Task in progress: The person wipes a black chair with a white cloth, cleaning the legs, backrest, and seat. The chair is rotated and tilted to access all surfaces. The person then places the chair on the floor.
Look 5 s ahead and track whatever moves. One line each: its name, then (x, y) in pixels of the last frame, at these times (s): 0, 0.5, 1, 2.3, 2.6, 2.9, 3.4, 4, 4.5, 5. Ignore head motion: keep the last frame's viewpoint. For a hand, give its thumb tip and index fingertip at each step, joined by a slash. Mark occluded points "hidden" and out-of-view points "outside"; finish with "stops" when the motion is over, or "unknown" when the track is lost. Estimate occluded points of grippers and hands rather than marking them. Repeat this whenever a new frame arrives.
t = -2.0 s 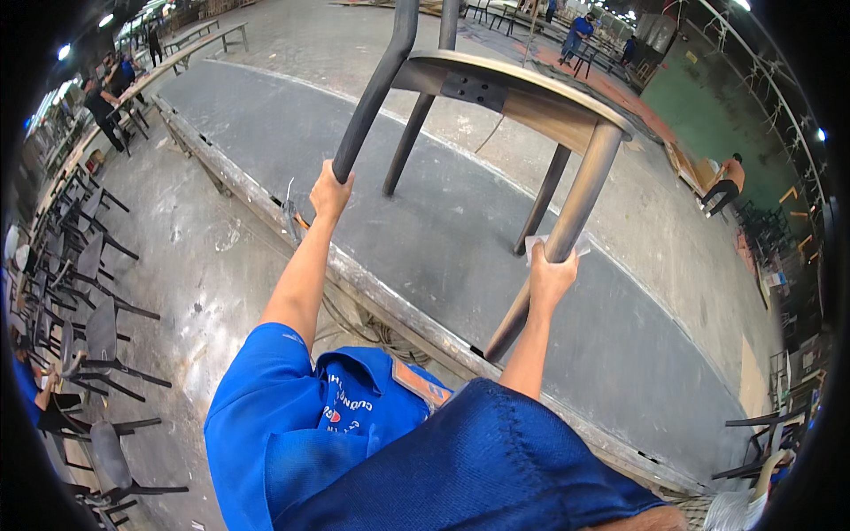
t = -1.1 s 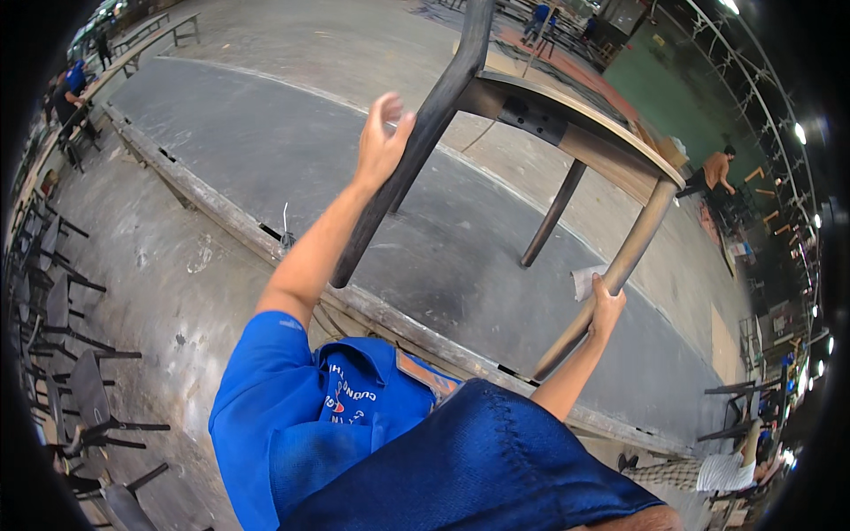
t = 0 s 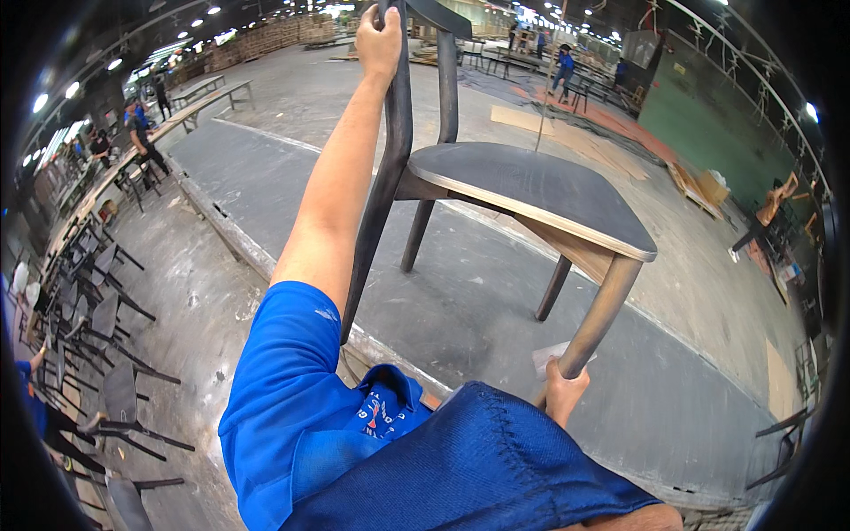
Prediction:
black wooden chair: (511, 202) (510, 188) (514, 165) (535, 133) (553, 131) (568, 131) (548, 135) (492, 132) (460, 162) (415, 209)
white cloth: (550, 358) (548, 341) (558, 308) (615, 243) (624, 254) (633, 264) (612, 271) (562, 262) (473, 318) (532, 333)
small white chalk stick: hidden hidden hidden hidden hidden hidden hidden (316, 400) (443, 370) (291, 371)
left hand: (394, 10)/(375, 5) (407, 65)/(385, 71) (414, 145)/(392, 132) (317, 319)/(316, 312) (310, 329)/(311, 324) (324, 332)/(319, 329) (319, 324)/(318, 323) (317, 399)/(314, 401) (436, 369)/(449, 377) (284, 374)/(301, 377)
right hand: (552, 358)/(562, 360) (551, 342)/(562, 339) (566, 303)/(572, 304) (618, 230)/(620, 240) (630, 240)/(634, 252) (638, 252)/(640, 264) (617, 256)/(624, 269) (570, 252)/(581, 256) (464, 325)/(485, 319) (514, 334)/(527, 325)

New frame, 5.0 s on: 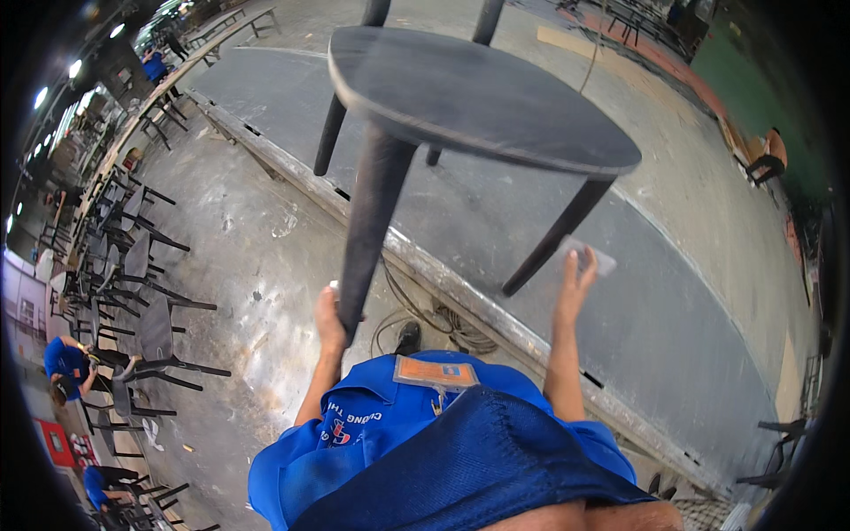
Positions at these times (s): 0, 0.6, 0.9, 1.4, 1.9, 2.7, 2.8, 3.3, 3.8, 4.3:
black wooden chair: (471, 113) (428, 158) (476, 93) (508, 52) (505, 46) (510, 38) (513, 39) (535, 111) (575, 202) (559, 198)
white cloth: (588, 256) (595, 246) (599, 240) (601, 155) (610, 121) (600, 127) (599, 122) (593, 109) (580, 114) (565, 120)
small white chalk stick: (333, 284) (328, 214) (327, 176) (328, 113) (355, 76) (348, 77) (352, 70) (342, 79) (316, 162) (513, 221)
left hand: (326, 288)/(344, 290) (281, 282)/(298, 283) (305, 235)/(322, 241) (325, 113)/(335, 117) (357, 79)/(355, 83) (353, 79)/(347, 79) (356, 73)/(350, 74) (346, 82)/(341, 84) (319, 166)/(331, 164) (508, 223)/(522, 235)
right hand: (571, 254)/(584, 247) (542, 231)/(552, 225) (597, 242)/(607, 251) (615, 141)/(622, 155) (618, 101)/(625, 116) (608, 110)/(615, 122) (610, 101)/(615, 117) (602, 92)/(606, 104) (596, 90)/(599, 104) (573, 104)/(579, 107)

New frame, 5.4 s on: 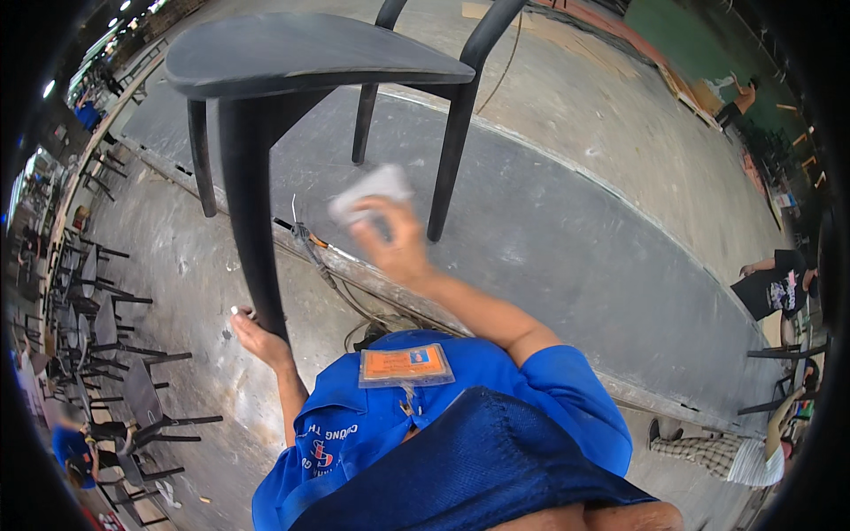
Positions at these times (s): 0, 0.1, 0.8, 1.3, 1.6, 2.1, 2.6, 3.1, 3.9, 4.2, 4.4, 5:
black wooden chair: (325, 73) (317, 74) (327, 99) (450, 45) (435, 47) (455, 50) (453, 32) (420, 22) (439, 28) (448, 37) (466, 96) (480, 185)
white cloth: (369, 194) (428, 180) (447, 189) (521, 201) (542, 181) (553, 157) (529, 160) (500, 174) (510, 155) (515, 164) (500, 212) (493, 227)
small white chalk stick: (235, 311) (219, 308) (185, 247) (256, 156) (254, 136) (266, 108) (251, 124) (314, 16) (261, 85) (253, 116) (252, 114) (254, 101)
left hand: (234, 316)/(249, 309) (216, 312)/(231, 306) (183, 251)/(198, 248) (254, 160)/(267, 167) (252, 139)/(266, 139) (263, 111)/(274, 109) (251, 129)/(255, 124) (316, 18)/(305, 15) (260, 84)/(261, 89) (253, 117)/(254, 120) (254, 116)/(255, 119) (270, 76)/(271, 82)
right hand: (360, 233)/(368, 209) (410, 204)/(420, 190) (450, 194)/(458, 197) (531, 195)/(543, 203) (550, 165)/(565, 179) (558, 139)/(568, 151) (536, 150)/(549, 160) (501, 172)/(521, 166) (516, 146)/(527, 147) (522, 152)/(534, 157) (507, 200)/(516, 205) (501, 216)/(511, 220)

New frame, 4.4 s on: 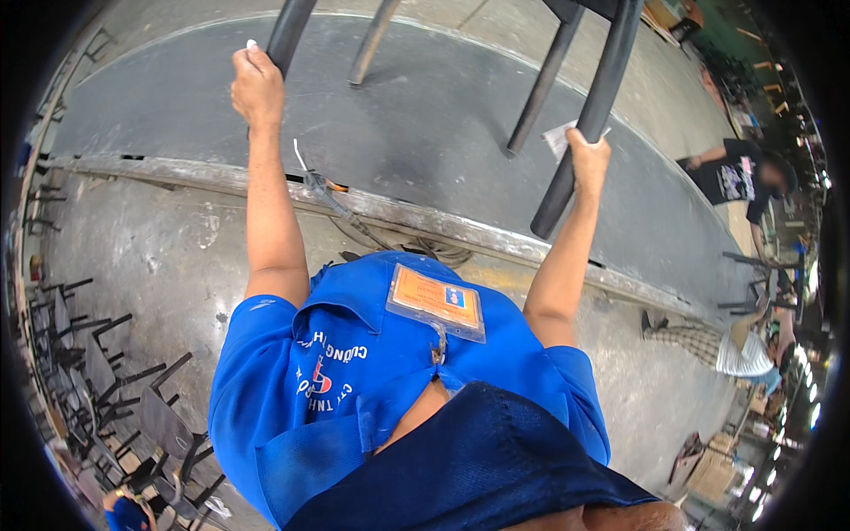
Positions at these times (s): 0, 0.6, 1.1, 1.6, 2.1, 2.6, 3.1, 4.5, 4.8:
black wooden chair: (558, 33) (576, 122) (568, 80) outside outside outside outside outside outside
white cloth: (560, 139) (554, 153) (530, 167) (480, 205) (468, 210) (471, 160) (473, 121) (577, 113) (573, 106)
small white chalk stick: (251, 45) (249, 30) (247, 18) (209, 105) (404, 106) (458, 157) (368, 226) (363, 92) (358, 79)
left hand: (257, 47)/(252, 53) outside/(269, 5) (254, 19)/(241, 29) (213, 107)/(207, 107) (403, 112)/(420, 115) (453, 160)/(473, 175) (359, 233)/(376, 241) (361, 92)/(353, 86) (359, 82)/(352, 73)
right hand: (570, 129)/(574, 133) (565, 144)/(570, 147) (540, 163)/(543, 162) (486, 204)/(492, 206) (462, 210)/(471, 208) (432, 247)/(458, 199) (473, 125)/(475, 127) (590, 102)/(594, 111) (584, 93)/(589, 106)

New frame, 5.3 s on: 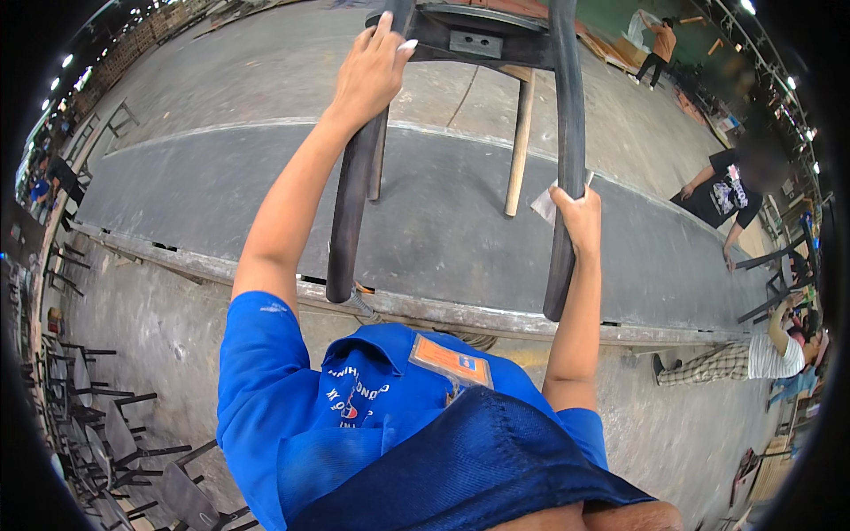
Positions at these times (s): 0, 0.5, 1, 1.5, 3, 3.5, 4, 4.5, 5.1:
black wooden chair: (475, 42) (472, 47) (468, 42) (465, 47) (483, 46) (462, 70) (425, 74) (444, 56) (453, 39)
white cloth: (546, 203) (538, 217) (534, 203) (538, 215) (529, 234) (515, 251) (491, 263) (484, 239) (471, 212)
small white chalk stick: (409, 45) (405, 24) (405, 8) hidden (355, 13) outside hidden hidden (495, 24)
left hand: (410, 50)/(402, 42) (408, 28)/(394, 21) (408, 11)/(395, 6) (343, 22)/(342, 14) (351, 13)/(349, 4) outside unknown
right hand: (556, 190)/(562, 197) (546, 206)/(553, 205) (541, 190)/(548, 191) (545, 203)/(552, 208) (539, 227)/(546, 233) (523, 248)/(532, 251) (498, 262)/(507, 259) (480, 233)/(494, 232) (470, 198)/(482, 191)

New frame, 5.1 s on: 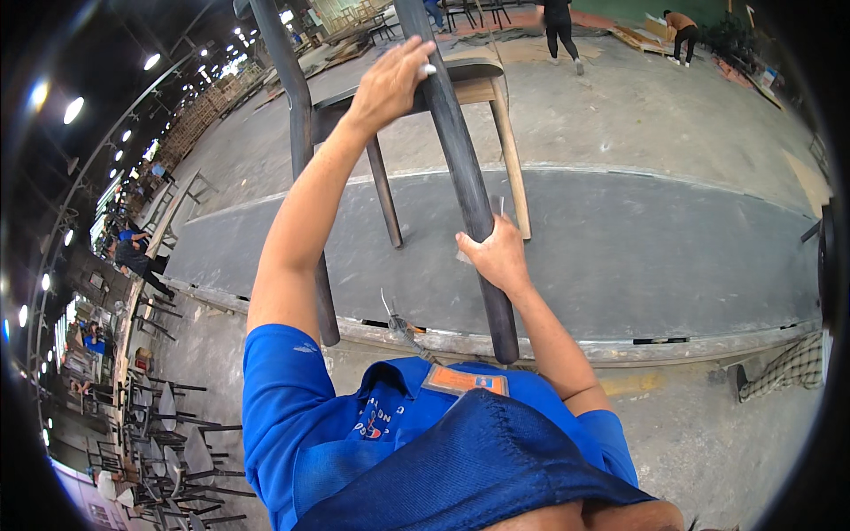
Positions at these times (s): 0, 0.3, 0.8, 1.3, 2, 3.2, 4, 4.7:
black wooden chair: (405, 96) (394, 100) (398, 98) (396, 103) (465, 207) (404, 245) (350, 118) (348, 100)
white cloth: (467, 250) (460, 250) (454, 237) (468, 198) (441, 190) (484, 227) (457, 306) (424, 284)
small white chalk stick: (428, 69) (432, 86) (430, 72) (426, 112) (320, 333) hidden (295, 292) (281, 259)
left hand: (423, 71)/(428, 51) (432, 86)/(431, 72) (427, 76)/(429, 55) (423, 118)/(429, 98) (322, 336)/(323, 333) (292, 234)/(294, 235) (295, 293)/(295, 288) (281, 262)/(281, 258)
right hand: (461, 237)/(478, 226) (456, 233)/(473, 223) (450, 224)/(465, 216) (441, 223)/(458, 212) (437, 172)/(452, 181) (475, 209)/(498, 210) (459, 302)/(472, 302) (422, 278)/(437, 271)

